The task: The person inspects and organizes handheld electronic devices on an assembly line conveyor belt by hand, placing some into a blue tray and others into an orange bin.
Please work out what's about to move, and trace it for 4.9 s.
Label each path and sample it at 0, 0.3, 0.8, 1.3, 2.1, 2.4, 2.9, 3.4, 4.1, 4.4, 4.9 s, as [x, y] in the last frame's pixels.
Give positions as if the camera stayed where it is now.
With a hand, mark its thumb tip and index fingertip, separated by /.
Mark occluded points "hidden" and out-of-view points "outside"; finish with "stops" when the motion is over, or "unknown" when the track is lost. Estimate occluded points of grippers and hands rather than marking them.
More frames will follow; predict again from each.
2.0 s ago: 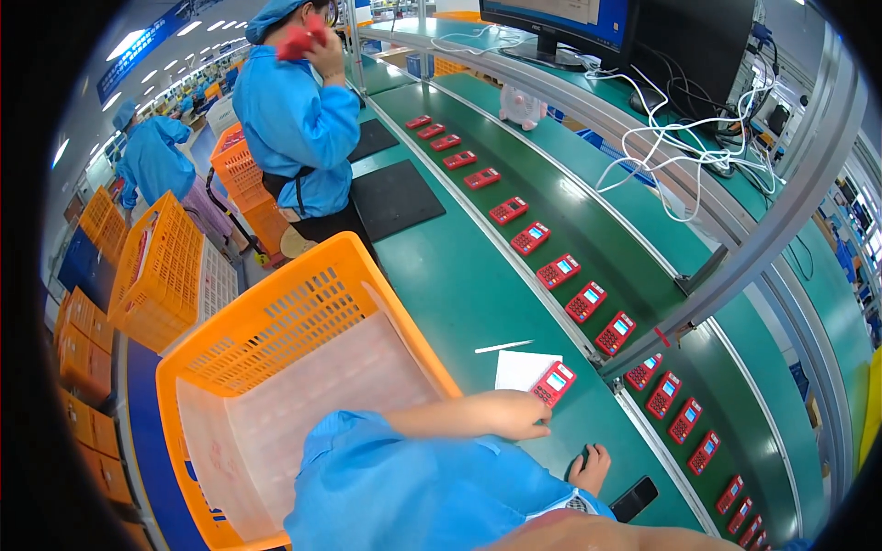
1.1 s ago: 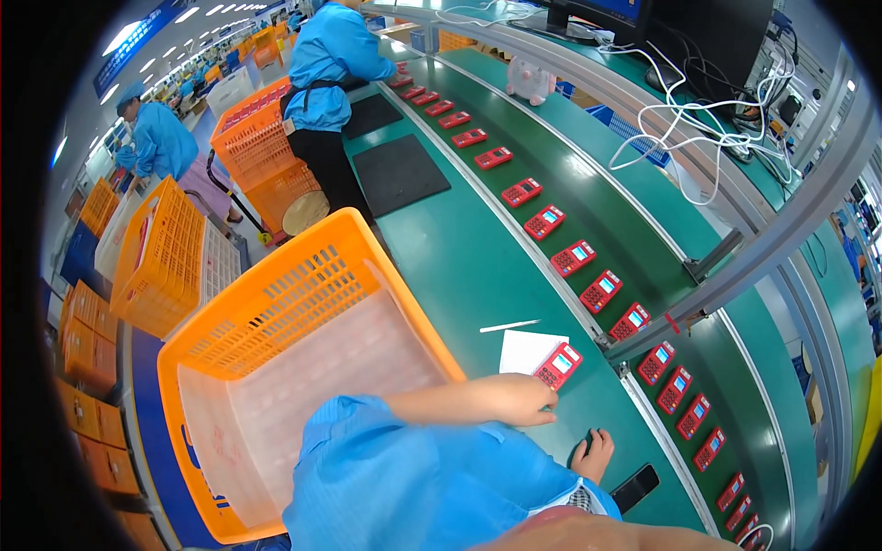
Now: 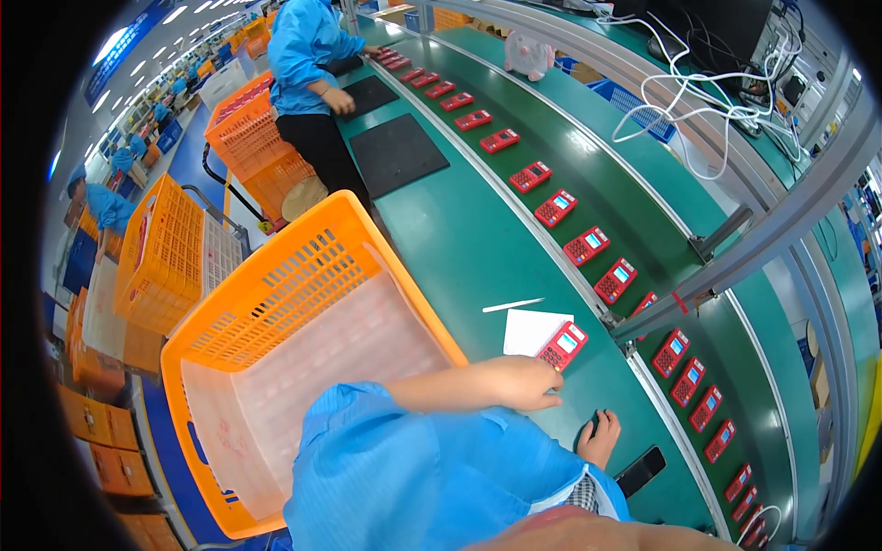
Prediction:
orange plastic crate with liner: [303, 358] [303, 358] [303, 358] [303, 358] [277, 322] [276, 319] [251, 322] stops
left hand: [554, 405]/[549, 393] [549, 400]/[544, 388] [540, 393]/[535, 381] [511, 376]/[506, 368] [413, 335]/[423, 317] [391, 329]/[406, 325] [442, 223]/[443, 224] [447, 194]/[450, 196] [486, 180]/[490, 175] [494, 177]/[501, 170] [495, 173]/[502, 166]
right hand: [590, 427]/[600, 414] [587, 424]/[598, 412] [581, 421]/[592, 408] [574, 414]/[585, 402] [575, 407]/[585, 394] [571, 404]/[582, 391] [560, 381]/[569, 368] [513, 198]/[526, 185] stops

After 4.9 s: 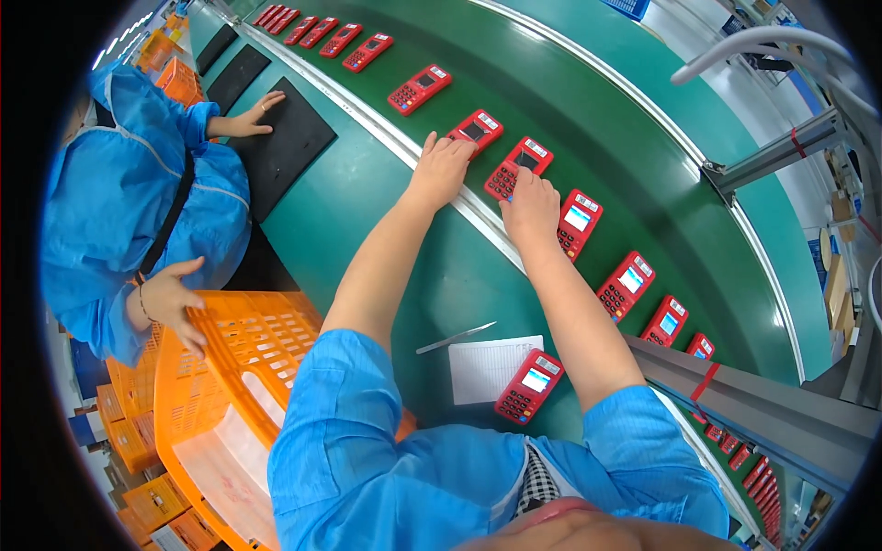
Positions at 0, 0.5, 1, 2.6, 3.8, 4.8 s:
right hand: [506, 203]/[521, 179] [510, 202]/[521, 176] [518, 200]/[522, 173] [510, 205]/[523, 179] [488, 300]/[493, 279] [515, 325]/[523, 316]

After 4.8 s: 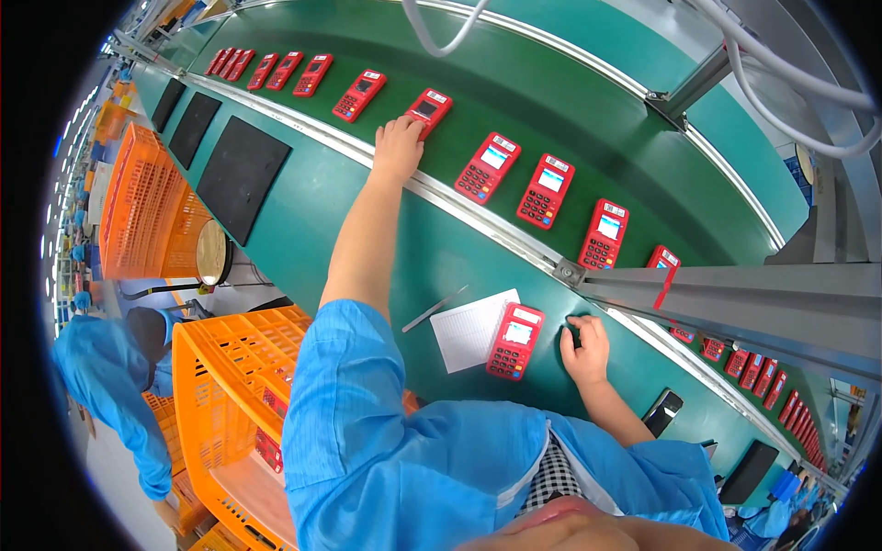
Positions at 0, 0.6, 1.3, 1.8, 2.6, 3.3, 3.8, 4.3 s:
left hand: [419, 144]/[422, 123] [417, 145]/[423, 123] [425, 147]/[429, 126] [431, 151]/[434, 130] [427, 150]/[431, 128] [377, 120]/[369, 105] [366, 122]/[368, 104] [365, 123]/[368, 104]
right hand: [566, 333]/[572, 323] [557, 326]/[563, 316] [550, 320]/[555, 309] [546, 318]/[552, 307] [529, 310]/[536, 299] [521, 306]/[528, 295] [514, 302]/[521, 290] [502, 295]/[509, 283]

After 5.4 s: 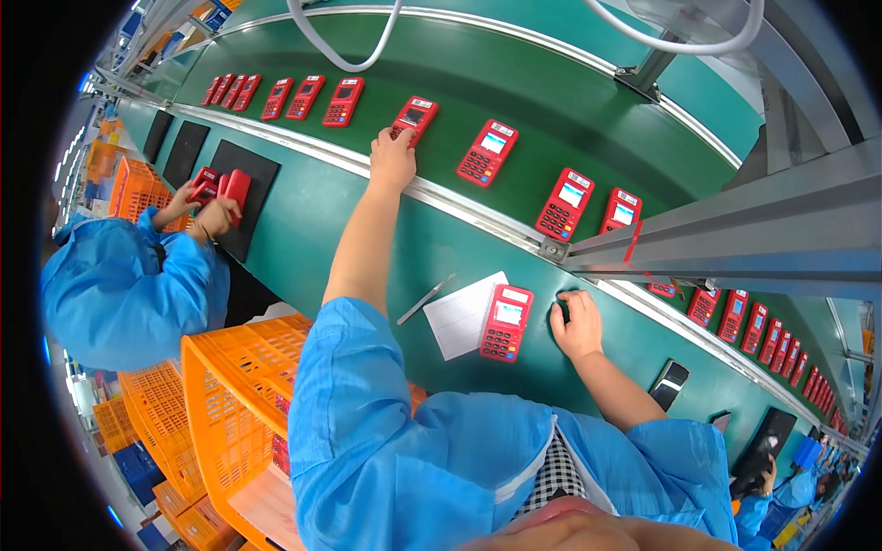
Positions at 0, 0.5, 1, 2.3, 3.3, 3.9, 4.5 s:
left hand: [409, 151]/[410, 131] [411, 152]/[412, 131] [413, 153]/[415, 133] [354, 122]/[353, 105] [358, 125]/[356, 106] [360, 127]/[358, 107] [333, 113]/[326, 101]

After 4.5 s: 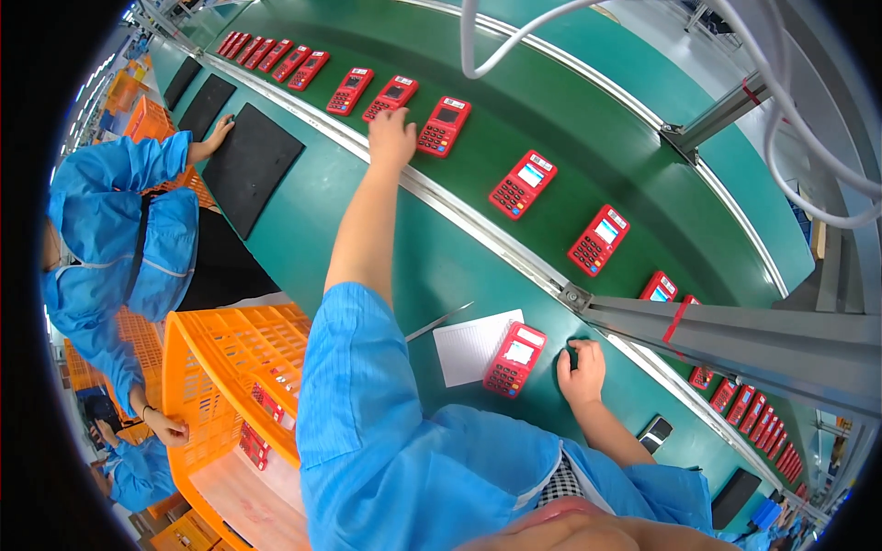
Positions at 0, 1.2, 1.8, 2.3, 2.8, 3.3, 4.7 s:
left hand: [414, 128]/[408, 112] [393, 130]/[396, 108] [378, 120]/[378, 100] [359, 115]/[358, 97] [359, 116]/[363, 100] [361, 119]/[365, 102] [331, 105]/[322, 92]

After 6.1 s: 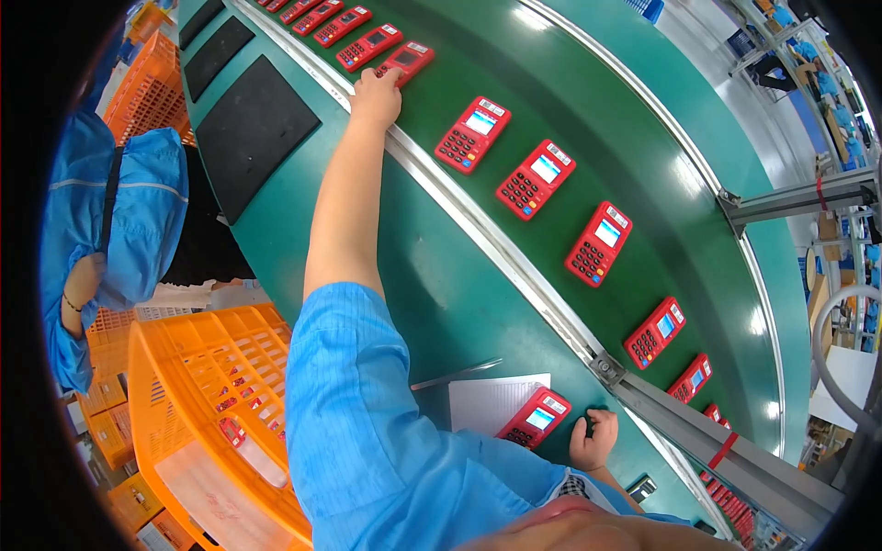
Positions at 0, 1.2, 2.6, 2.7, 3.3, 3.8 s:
left hand: [394, 89]/[399, 72] [365, 77]/[364, 61] [379, 74]/[381, 62] [381, 75]/[382, 63] [374, 69]/[359, 55] [384, 81]/[366, 58]
right hand: [582, 421]/[589, 414] [574, 413]/[582, 405] [566, 405]/[575, 395] [564, 404]/[574, 393] [559, 397]/[568, 386] unknown

